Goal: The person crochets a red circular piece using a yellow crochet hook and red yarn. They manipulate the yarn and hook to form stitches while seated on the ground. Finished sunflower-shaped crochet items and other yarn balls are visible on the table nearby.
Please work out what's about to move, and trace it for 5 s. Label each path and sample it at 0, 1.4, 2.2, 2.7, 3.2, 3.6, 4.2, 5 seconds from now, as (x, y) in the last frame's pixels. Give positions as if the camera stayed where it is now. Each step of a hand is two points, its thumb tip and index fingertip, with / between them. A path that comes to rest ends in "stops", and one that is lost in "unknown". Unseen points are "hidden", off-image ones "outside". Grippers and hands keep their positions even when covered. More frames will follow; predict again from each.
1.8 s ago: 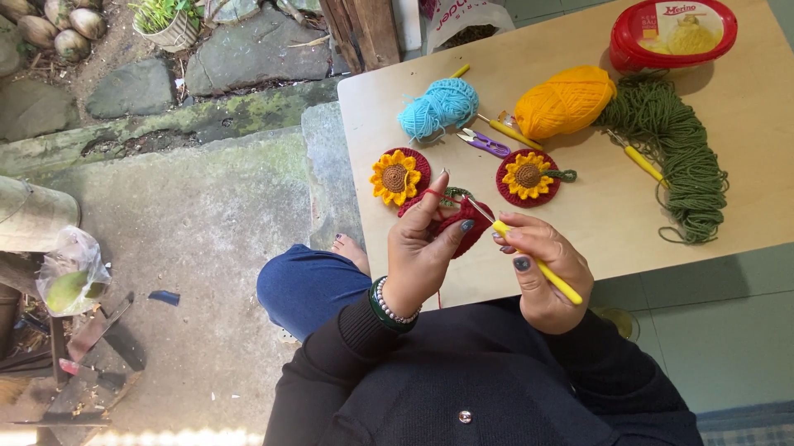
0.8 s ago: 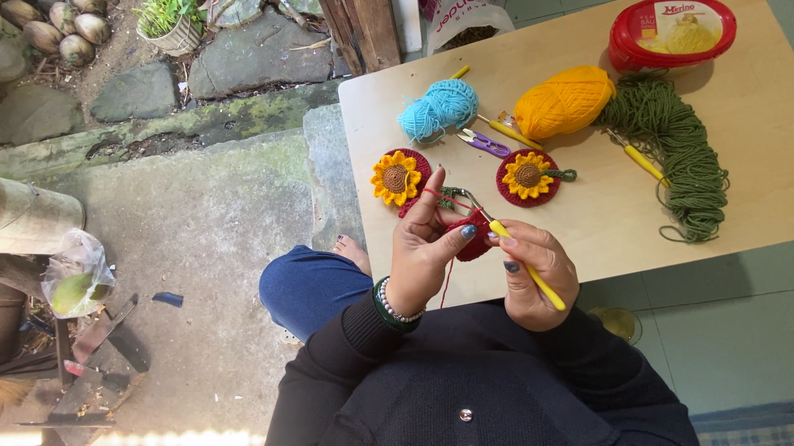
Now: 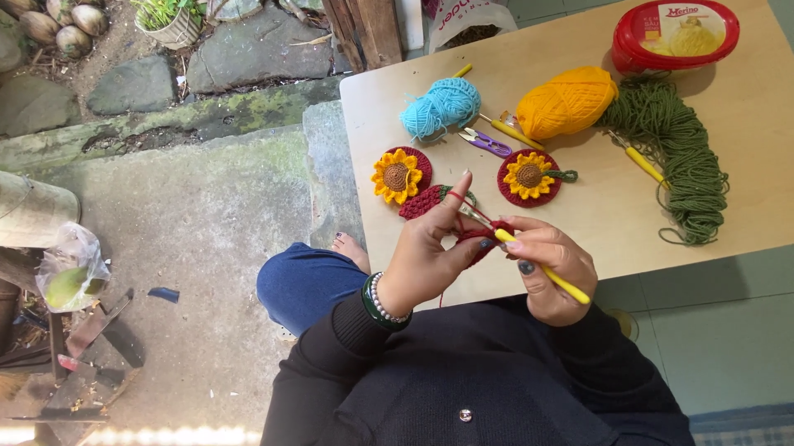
yellow crochet hook: (528, 255) (515, 273) (520, 280) (536, 240) (532, 228) (531, 234) (535, 246) (566, 270)
red circular crochet piece: (481, 240) (480, 241) (474, 232) (486, 252) (480, 246) (479, 241) (472, 254) (465, 264)
left hand: (488, 244)/(471, 175) (476, 246)/(483, 197) (463, 226)/(479, 184) (490, 246)/(499, 199) (492, 236)/(482, 182) (485, 230)/(468, 184) (484, 248)/(476, 191) (473, 258)/(491, 214)
right hand: (520, 261)/(512, 251) (503, 274)/(493, 262) (519, 291)/(502, 284) (550, 239)/(531, 233) (545, 224)/(527, 217) (539, 231)/(524, 222) (534, 258)/(523, 246) (576, 282)/(552, 279)

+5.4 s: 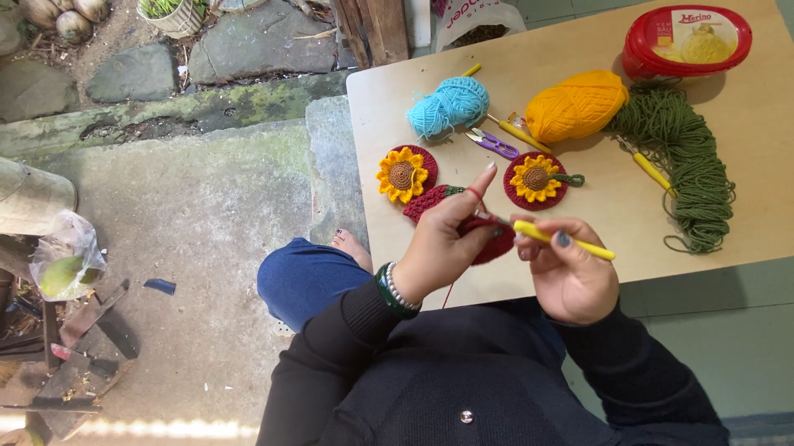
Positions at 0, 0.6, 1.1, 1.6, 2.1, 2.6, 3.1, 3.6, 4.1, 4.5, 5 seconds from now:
yellow crochet hook: (543, 237) (574, 197) (553, 207) (539, 210) (553, 235) (575, 262) (575, 251) (552, 225) (557, 249) (564, 233) (592, 242)
red circular crochet piece: (490, 239) (514, 182) (492, 214) (494, 203) (488, 238) (478, 253) (492, 255) (490, 243) (505, 239) (491, 255) (488, 254)
left hand: (496, 227)/(495, 173) (511, 173)/(530, 126) (509, 202)/(500, 139) (506, 195)/(488, 138) (495, 230)/(489, 167) (485, 247)/(485, 245) (497, 243)/(491, 246) (500, 236)/(494, 174) (509, 233)/(502, 179) (499, 247)/(506, 191) (493, 242)/(498, 243)
right hand: (557, 239)/(542, 225) (604, 201)/(580, 185) (575, 208)/(557, 193) (553, 216)/(544, 196) (550, 255)/(545, 238) (579, 274)/(560, 268) (586, 257)/(566, 246) (572, 229)/(557, 215) (554, 249)/(549, 233) (587, 233)/(562, 230) (592, 245)/(566, 243)

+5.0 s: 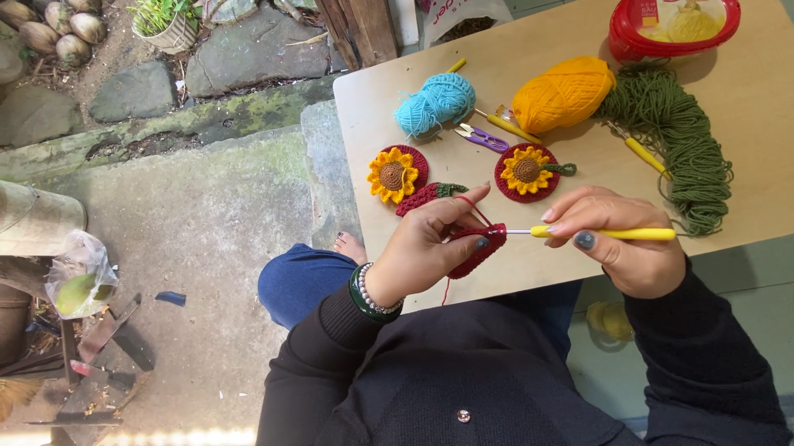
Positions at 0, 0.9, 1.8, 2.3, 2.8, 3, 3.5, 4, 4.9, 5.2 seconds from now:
yellow crochet hook: (577, 232) (511, 262) (528, 219) (539, 221) (526, 231) (531, 239) (567, 256) (577, 274) (543, 232) (547, 233)
red circular crochet piece: (476, 250) (463, 227) (480, 243) (483, 248) (486, 231) (482, 249) (476, 266) (464, 269) (488, 250) (492, 248)
left hand: (481, 237)/(485, 239) (465, 218)/(478, 192) (494, 229)/(493, 182) (497, 241)/(493, 180) (491, 222)/(466, 168) (493, 241)/(482, 178) (487, 261)/(473, 251) (475, 269)/(503, 213) (497, 243)/(477, 167) (499, 242)/(475, 165)
right hand: (577, 236)/(551, 234) (512, 278)/(498, 274) (547, 215)/(529, 209) (553, 215)/(534, 210) (536, 234)/(526, 216) (538, 249)/(523, 236) (574, 271)/(556, 259) (587, 291)/(559, 283) (554, 230)/(538, 226) (559, 230)/(542, 226)

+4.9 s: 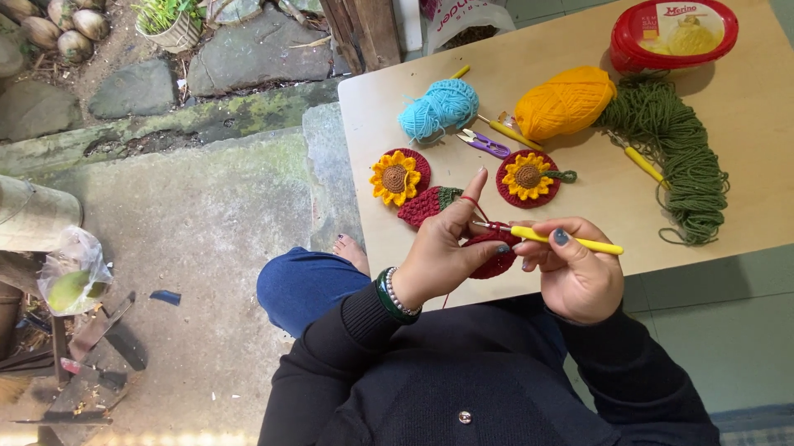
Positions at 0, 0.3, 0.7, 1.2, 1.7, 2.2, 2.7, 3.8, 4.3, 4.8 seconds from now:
yellow crochet hook: (546, 237) (550, 238) (542, 235) (557, 250) (567, 266) (580, 291) (559, 284) (581, 293) (539, 240) (551, 238)
red circular crochet piece: (491, 253) (496, 251) (490, 239) (486, 272) (475, 276) (460, 285) (486, 286) (460, 278) (492, 260) (492, 263)
left hand: (501, 246)/(482, 171) (502, 245)/(481, 168) (510, 242)/(502, 193) (497, 274)/(491, 209) (484, 279)/(490, 198) (463, 293)/(499, 227) (498, 293)/(513, 206) (464, 278)/(498, 232) (502, 254)/(491, 185) (483, 247)/(480, 190)
right hand: (558, 235)/(541, 230) (562, 234)/(545, 230) (550, 236)/(538, 224) (564, 256)/(546, 250) (573, 280)/(557, 277) (597, 308)/(561, 299) (563, 296)/(546, 295) (594, 308)/(566, 305) (556, 245)/(543, 231) (568, 242)/(555, 228)

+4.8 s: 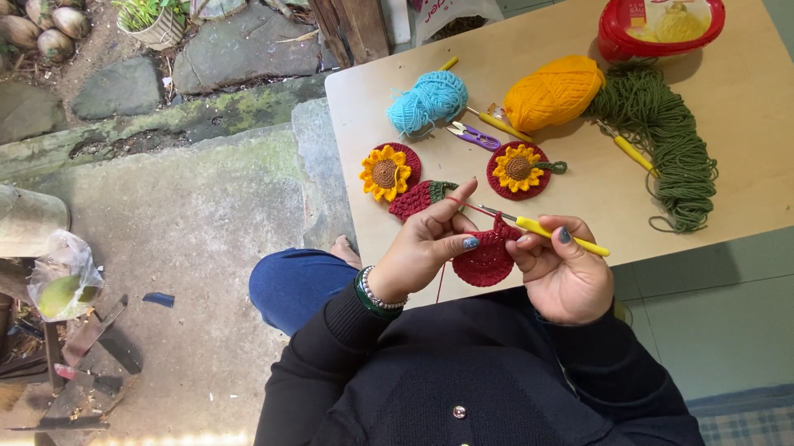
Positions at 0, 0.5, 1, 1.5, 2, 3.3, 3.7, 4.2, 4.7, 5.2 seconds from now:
yellow crochet hook: (543, 229) (534, 235) (532, 247) (536, 251) (532, 228) (493, 264) (512, 273) (562, 261) (536, 250) (525, 239)
red circular crochet piece: (485, 256) (484, 258) (480, 255) (483, 258) (480, 261) (478, 257) (468, 242) (489, 217) (478, 245) (473, 250)
left hand: (476, 240)/(471, 182) (485, 256)/(471, 181) (486, 250)/(485, 199) (485, 247)/(482, 189) (474, 252)/(485, 203) (469, 248)/(474, 198) (456, 234)/(471, 211) (492, 212)/(509, 200) (484, 246)/(501, 215) (484, 239)/(485, 200)
right hand: (561, 233)/(548, 219) (552, 238)/(536, 226) (538, 252)/(529, 238) (534, 263)/(527, 255) (555, 228)/(537, 226) (479, 268)/(470, 261) (515, 287)/(493, 278) (565, 271)/(546, 266) (549, 252)/(531, 246) (538, 239)/(521, 233)

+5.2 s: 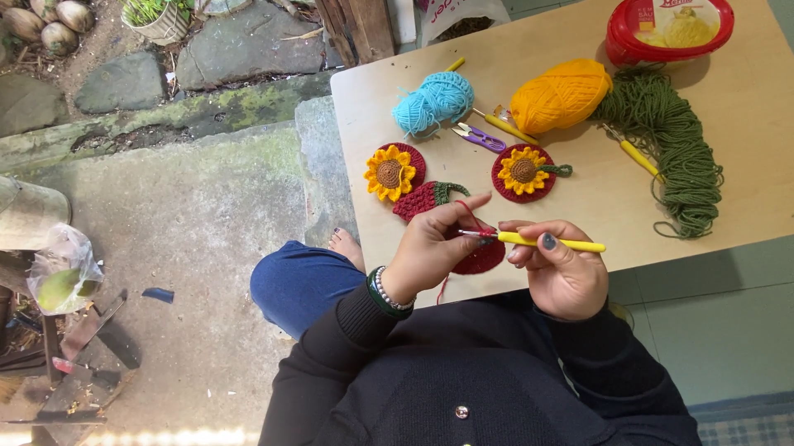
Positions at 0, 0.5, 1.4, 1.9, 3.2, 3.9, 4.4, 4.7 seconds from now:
yellow crochet hook: (531, 240) (533, 228) (534, 237) (546, 248) (539, 239) (535, 235) (547, 240) (570, 257)
red circular crochet piece: (479, 250) (478, 246) (477, 230) (475, 264) (484, 248) (488, 241) (486, 258) (479, 274)
left hand: (490, 240)/(492, 201) (483, 241)/(472, 172) (486, 230)/(465, 188) (483, 260)/(475, 192) (484, 244)/(456, 174) (495, 242)/(461, 167) (498, 258)/(483, 185) (490, 273)/(489, 196)
right hand: (545, 240)/(527, 234) (538, 225)/(520, 206) (531, 233)/(525, 222) (540, 258)/(532, 246) (539, 234)/(529, 227) (535, 229)/(530, 220) (549, 248)/(538, 238) (562, 265)/(554, 260)

